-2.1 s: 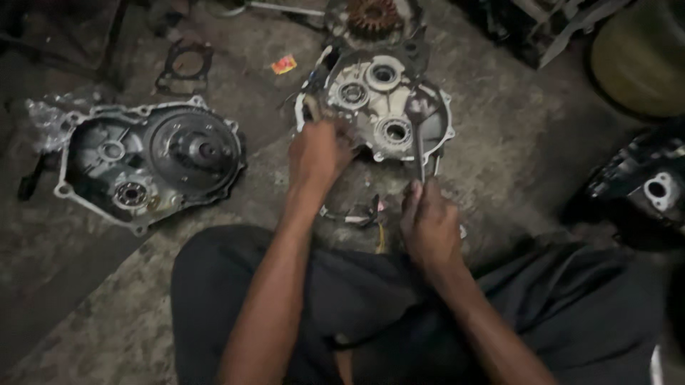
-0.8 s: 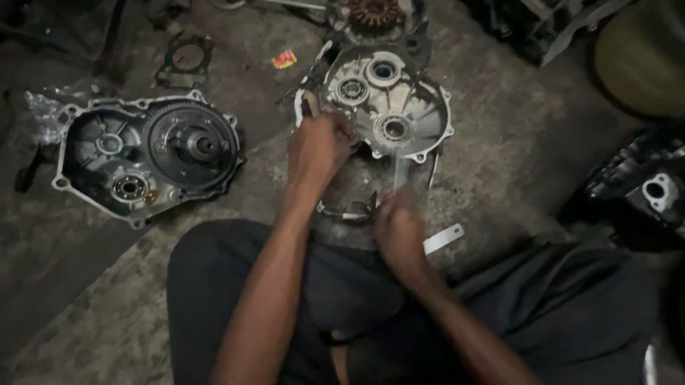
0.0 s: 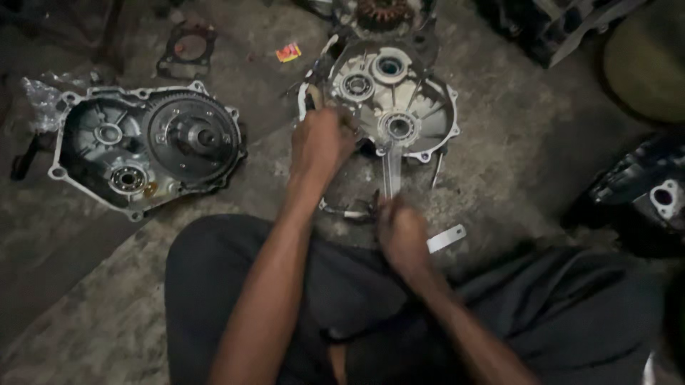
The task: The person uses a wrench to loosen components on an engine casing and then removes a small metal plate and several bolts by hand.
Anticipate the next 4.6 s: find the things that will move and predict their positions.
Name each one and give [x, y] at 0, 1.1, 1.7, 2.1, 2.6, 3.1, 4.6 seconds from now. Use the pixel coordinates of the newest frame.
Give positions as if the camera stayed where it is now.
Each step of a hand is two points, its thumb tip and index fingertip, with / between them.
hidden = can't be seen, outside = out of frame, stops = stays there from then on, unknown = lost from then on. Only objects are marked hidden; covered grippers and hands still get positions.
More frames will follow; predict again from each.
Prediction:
silver open-end wrench: [392, 184] [369, 191] [413, 166] [370, 188] [390, 181] [377, 185] [381, 183]
right hand: [383, 202]/[382, 203] [375, 199]/[380, 211] [401, 183]/[398, 197] [380, 198]/[382, 208] [389, 190]/[387, 205] [382, 191]/[386, 201] [381, 203]/[386, 200]

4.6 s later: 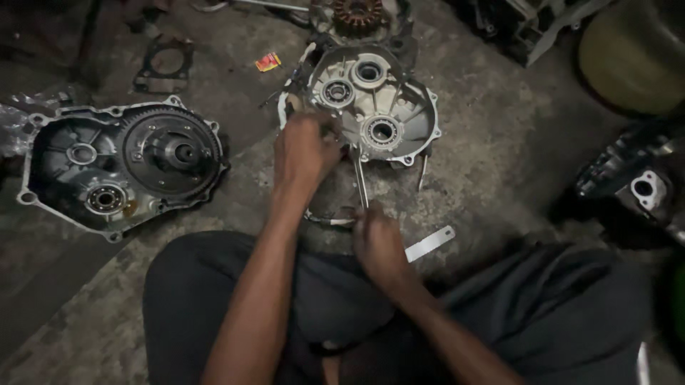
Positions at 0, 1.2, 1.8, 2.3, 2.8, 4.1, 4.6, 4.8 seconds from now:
silver open-end wrench: [363, 192] [414, 173] [378, 185] [374, 188] [372, 188] [384, 181] [374, 184] [364, 191]
left hand: [329, 136]/[336, 123] [358, 152]/[358, 144] [336, 143]/[347, 133] [338, 143]/[345, 126] [334, 141]/[342, 125] stops
right hand: [364, 213]/[369, 209] [402, 192]/[394, 191] [380, 206]/[379, 209] [378, 204]/[375, 210] [376, 200]/[377, 206] [375, 203]/[376, 208] [366, 209]/[370, 207] [360, 214]/[367, 209]

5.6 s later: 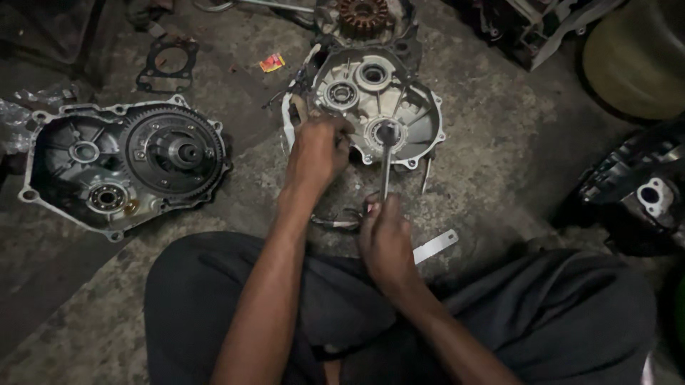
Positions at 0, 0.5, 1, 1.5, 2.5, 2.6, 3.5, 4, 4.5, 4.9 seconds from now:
silver open-end wrench: [384, 184] [384, 185] [423, 182] [408, 190] [400, 189] [428, 183] [405, 188] [400, 192] [398, 189] [398, 199]
left hand: [341, 144]/[348, 128] [345, 143]/[349, 128] [368, 153]/[364, 145] [346, 132]/[351, 118] [346, 132]/[353, 121] stops
right hand: [370, 210]/[372, 206] [367, 214]/[369, 209] [421, 198]/[412, 197] [411, 214]/[409, 222] [400, 207]/[396, 217] [400, 211]/[393, 221] [403, 209]/[401, 214] [395, 213]/[395, 220] [398, 212]/[396, 213] [393, 213]/[395, 219]

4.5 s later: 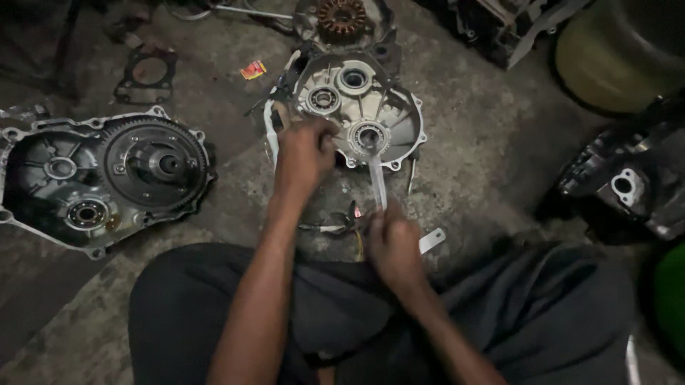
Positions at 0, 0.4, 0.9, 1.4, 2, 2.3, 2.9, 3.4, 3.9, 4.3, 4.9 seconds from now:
right hand: [381, 214]/[379, 215] [376, 216]/[379, 222] [375, 216]/[380, 221] [372, 216]/[374, 221] [381, 212]/[383, 220] [378, 216]/[382, 221] [384, 207]/[384, 216] [383, 208]/[383, 219] [369, 207]/[370, 221] [382, 204]/[381, 218] [378, 210]/[379, 223]

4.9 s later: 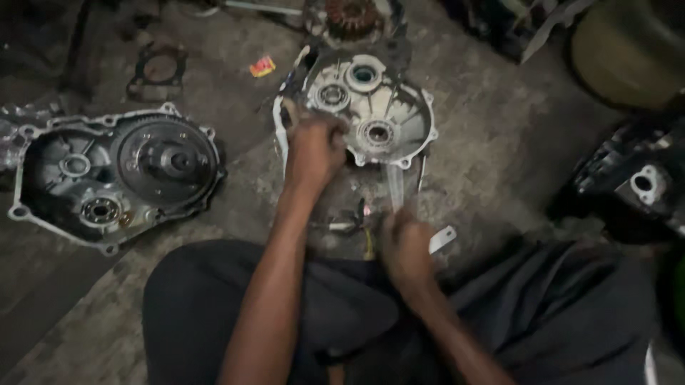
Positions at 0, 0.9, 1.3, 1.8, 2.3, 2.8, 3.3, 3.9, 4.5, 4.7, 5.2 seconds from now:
silver open-end wrench: [396, 195] [408, 181] [385, 198] [381, 195] [376, 193] [383, 190] [384, 197] [396, 268] [368, 270] stops
flat metal blade with a hole: [439, 241] [439, 241] [439, 241] [439, 241] [439, 241] [439, 241] [439, 241] [439, 241] [439, 241] [425, 256] [481, 176]
left hand: [336, 135]/[343, 124] [334, 134]/[342, 125] [335, 135]/[343, 127] [334, 136]/[342, 128] [334, 135]/[343, 127] [334, 137]/[342, 129] [336, 137]/[344, 129] [365, 170]/[371, 163] [375, 189]/[384, 154] [369, 195]/[391, 163] [373, 200]/[378, 186]
right hand: [386, 207]/[387, 220] [398, 199]/[396, 215] [390, 201]/[391, 212] [383, 201]/[386, 216] [378, 202]/[385, 218] [381, 201]/[384, 209] [380, 212]/[383, 214] [401, 280]/[403, 270] [442, 219]/[446, 214] [430, 226]/[445, 209] [456, 150]/[461, 148]

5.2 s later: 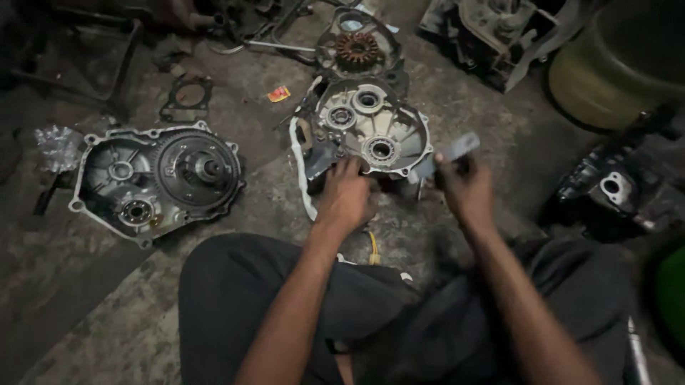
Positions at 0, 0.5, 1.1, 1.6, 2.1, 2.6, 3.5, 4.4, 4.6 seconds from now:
flat metal blade with a hole: [445, 156] [401, 142] [393, 155] [394, 161] [396, 152] [393, 150] [384, 146] [385, 152] [383, 154]
left hand: [371, 198]/[376, 187] [377, 173]/[379, 161] [378, 186]/[377, 170] [380, 185]/[380, 175] [394, 212]/[386, 168] [404, 210]/[382, 168] [402, 208]/[376, 169] [397, 216]/[372, 171] [398, 215]/[371, 171]
right hand: [439, 158]/[443, 157] [399, 156]/[414, 155] [407, 176]/[394, 150] [406, 171]/[401, 163] [403, 179]/[396, 161] [404, 168]/[398, 158] [393, 171]/[389, 161] [395, 175]/[395, 167] [388, 175]/[388, 167]

